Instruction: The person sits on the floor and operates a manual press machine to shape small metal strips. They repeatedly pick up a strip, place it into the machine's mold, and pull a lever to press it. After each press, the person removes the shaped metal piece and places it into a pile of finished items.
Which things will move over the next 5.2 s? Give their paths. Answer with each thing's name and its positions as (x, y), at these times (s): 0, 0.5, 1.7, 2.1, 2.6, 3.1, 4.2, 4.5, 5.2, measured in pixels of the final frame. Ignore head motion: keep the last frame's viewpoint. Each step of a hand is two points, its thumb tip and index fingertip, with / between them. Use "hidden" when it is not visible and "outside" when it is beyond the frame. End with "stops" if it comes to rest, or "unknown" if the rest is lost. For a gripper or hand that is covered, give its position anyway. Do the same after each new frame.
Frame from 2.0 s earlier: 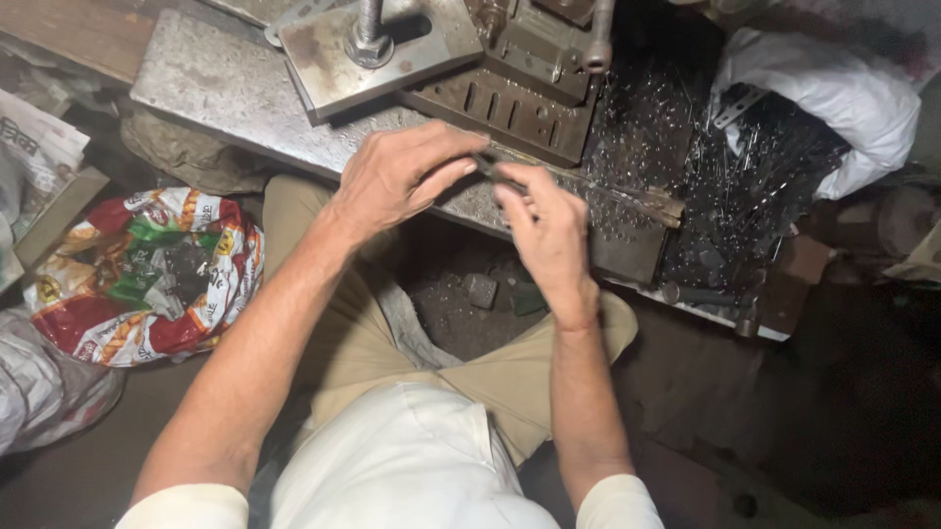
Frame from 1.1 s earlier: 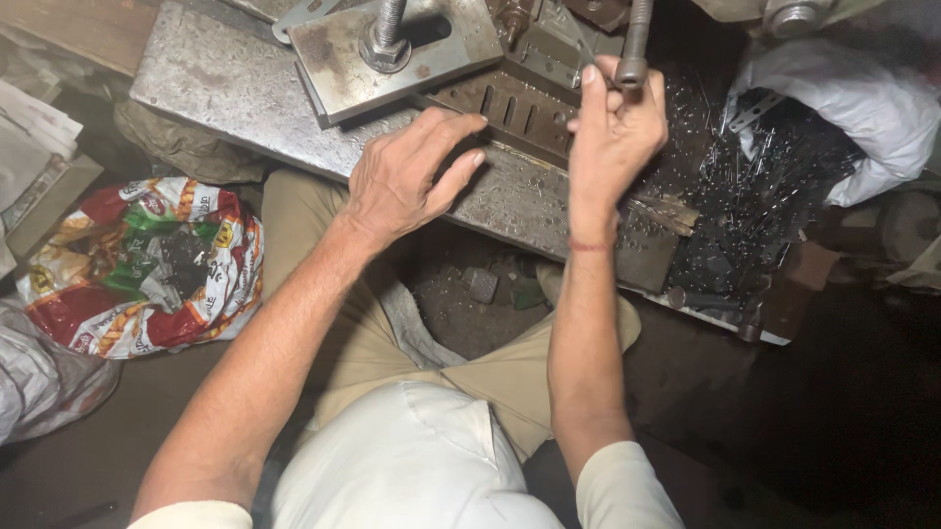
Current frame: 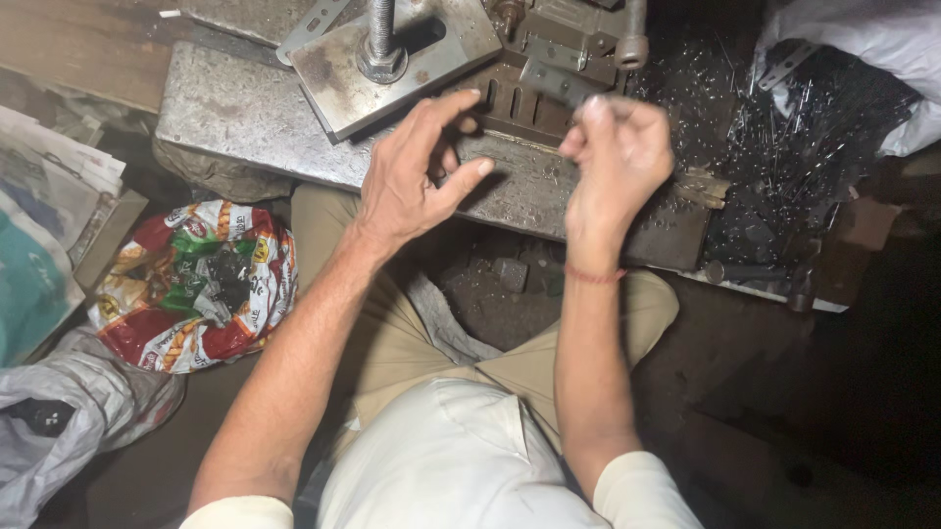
small perforated metal strip: (556, 51) (556, 51) (544, 77) (497, 215) hidden hidden hidden hidden hidden
small perforated metal strip: (559, 81) (567, 7) hidden hidden hidden hidden hidden hidden (520, 108)
small perforated metal strip: hidden hidden hidden hidden hidden (580, 226) (654, 76) (638, 66) (595, 37)
left hand: (491, 163)/(474, 95) (487, 162)/(476, 110) (475, 148)/(467, 111) (464, 220)/(471, 198) (193, 267)/(189, 255) (373, 270)/(376, 239) (477, 137)/(464, 91) (463, 121)/(453, 74) (463, 125)/(454, 97)
right hand: (596, 106)/(607, 104) (603, 14)/(615, 23) (571, 66)/(569, 78) (548, 204)/(563, 190) (697, 122)/(725, 91) (588, 235)/(603, 229) (655, 120)/(669, 86) (631, 54)/(640, 12) (629, 76)/(639, 69)

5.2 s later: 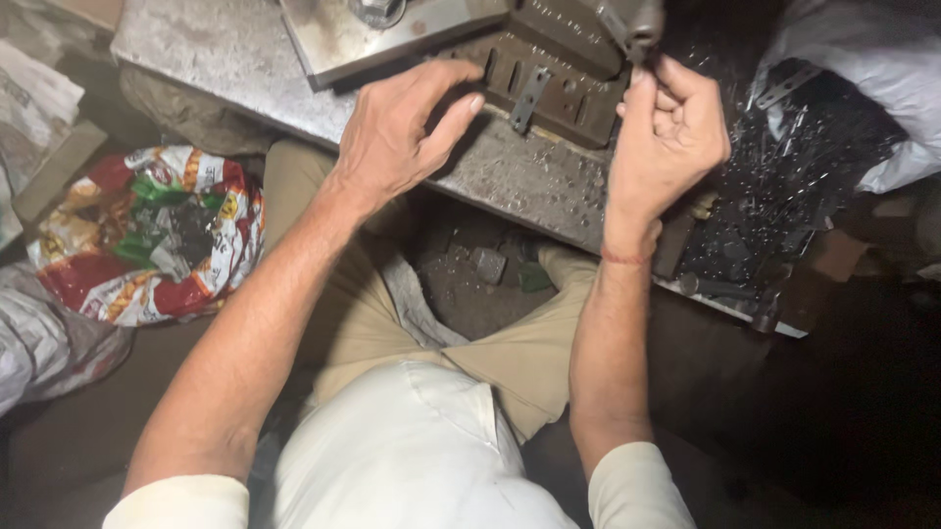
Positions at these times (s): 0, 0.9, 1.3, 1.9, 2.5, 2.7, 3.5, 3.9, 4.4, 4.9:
small perforated metal strip: (529, 100) (529, 100) (529, 100) (529, 100) (529, 100) (529, 100) (529, 100) (473, 137) (395, 190) hidden
small perforated metal strip: (615, 29) outside outside (502, 120) outside outside hidden hidden hidden hidden
left hand: (475, 103)/(469, 73) (466, 97)/(460, 69) (466, 98)/(461, 72) (474, 119)/(478, 99) (484, 121)/(484, 62) (483, 120)/(483, 62) (492, 111)/(489, 73) (518, 120)/(538, 94) (393, 213)/(392, 195) (137, 225)/(136, 218)
right hand: (643, 73)/(654, 67) (611, 39)/(619, 29) (584, 44)/(595, 27) (510, 147)/(521, 126) (621, 8)/(631, 20) outside/(627, 5) (580, 107)/(595, 116) (678, 171)/(688, 166) (662, 146)/(673, 149) (724, 139)/(733, 145)

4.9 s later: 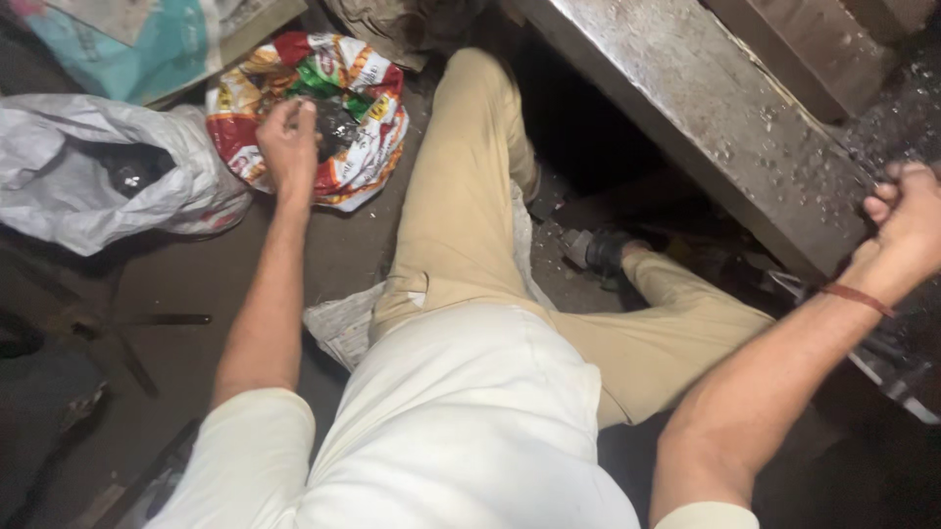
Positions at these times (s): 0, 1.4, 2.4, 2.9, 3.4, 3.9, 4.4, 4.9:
small perforated metal strip: hidden (879, 158) outside outside outside outside (765, 53) (745, 76)
left hand: (306, 102)/(305, 97) (862, 166)/(871, 127) (743, 40)/outside (732, 38)/(745, 9) (732, 38)/(746, 12) (732, 37)/(741, 15) (743, 48)/(770, 5) (729, 66)/(750, 40)
right hand: (929, 171)/(938, 180) (880, 190)/(904, 187) outside outside outside outside (761, 72)/(765, 54) (739, 96)/(765, 77)

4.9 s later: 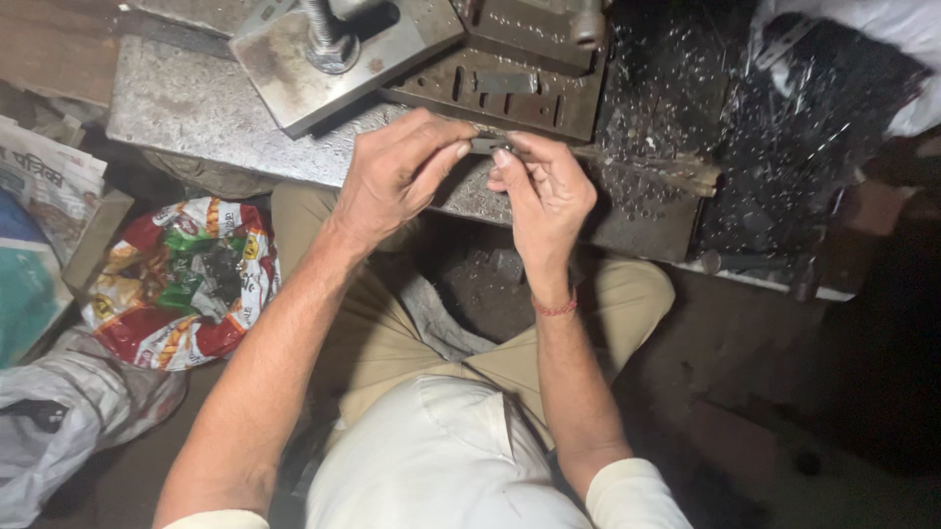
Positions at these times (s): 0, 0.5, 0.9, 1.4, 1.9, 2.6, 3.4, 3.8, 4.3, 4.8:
small perforated metal strip: (506, 82) (506, 82) (506, 82) (506, 82) (506, 82) (421, 211) hidden hidden hidden hidden
small perforated metal strip: hidden hidden hidden hidden hidden hidden (684, 84) (655, 98) (605, 191) (590, 249)
left hand: (465, 151)/(466, 127) (476, 143)/(464, 98) (470, 142)/(458, 96) (467, 142)/(454, 100) (461, 136)/(463, 100) (394, 235)/(398, 217) (241, 283)/(211, 260) (325, 309)/(303, 269) (608, 214)/(608, 174) (593, 240)/(591, 213)
right hand: (501, 154)/(513, 131) (587, 25)/(601, 23) outside outside (599, 163)/(613, 163) (679, 128)/(696, 106) (677, 122)/(688, 103) (650, 118)/(666, 107) (614, 209)/(618, 194) (594, 262)/(595, 248)

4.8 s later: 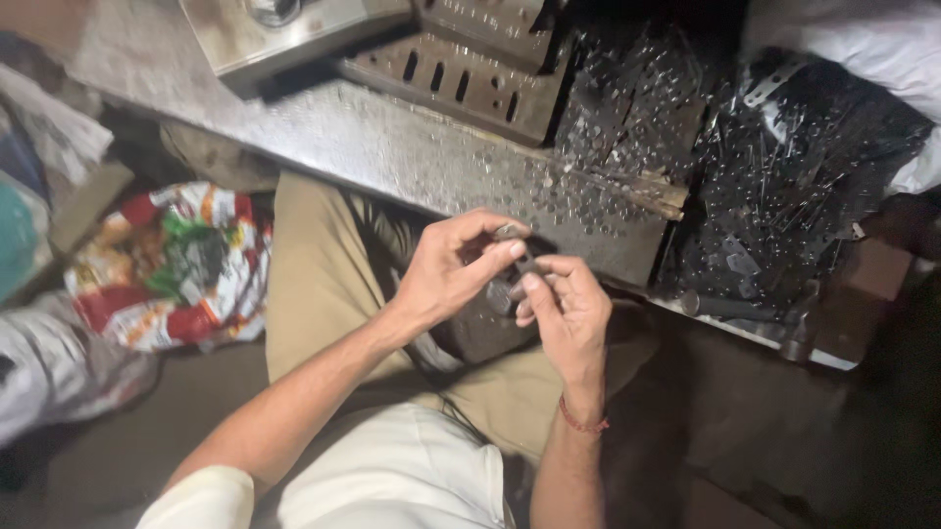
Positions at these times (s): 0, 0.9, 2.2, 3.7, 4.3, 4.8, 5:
small perforated metal strip: hidden hidden (407, 96) (429, 110) (229, 241) hidden hidden
small perforated metal strip: (523, 262) (481, 18) (448, 44) hidden hidden hidden hidden
left hand: (520, 250)/(523, 224) (352, 100)/(347, 78) (371, 128)/(355, 80) (389, 136)/(400, 110) (208, 265)/(208, 257) (208, 259)/(173, 232) (301, 248)/(289, 206)
right hand: (531, 276)/(535, 263) (533, 80)/(547, 56) (520, 83)/(539, 79) (577, 229)/(605, 226) (601, 142)/(613, 132) (534, 260)/(548, 254) (479, 274)/(490, 260)

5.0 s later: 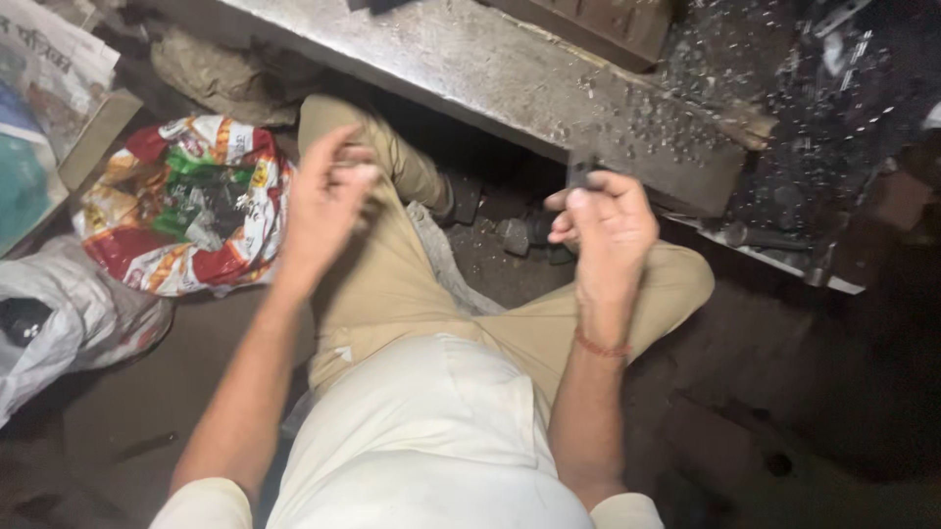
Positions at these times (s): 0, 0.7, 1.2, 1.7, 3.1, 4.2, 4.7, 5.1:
small perforated metal strip: (579, 169) outside outside outside (494, 48) outside hidden hidden
left hand: (368, 177)/(353, 131) (462, 39)/(450, 10) (456, 30)/(442, 12) (455, 32)/(442, 24) (456, 48)/(455, 19) (461, 49)/(451, 5) (458, 45)/(448, 13) (461, 41)/(453, 20)
right hand: (575, 196)/(585, 181) (641, 48)/(666, 8) outside outside (517, 71)/(530, 49) outside outside outside

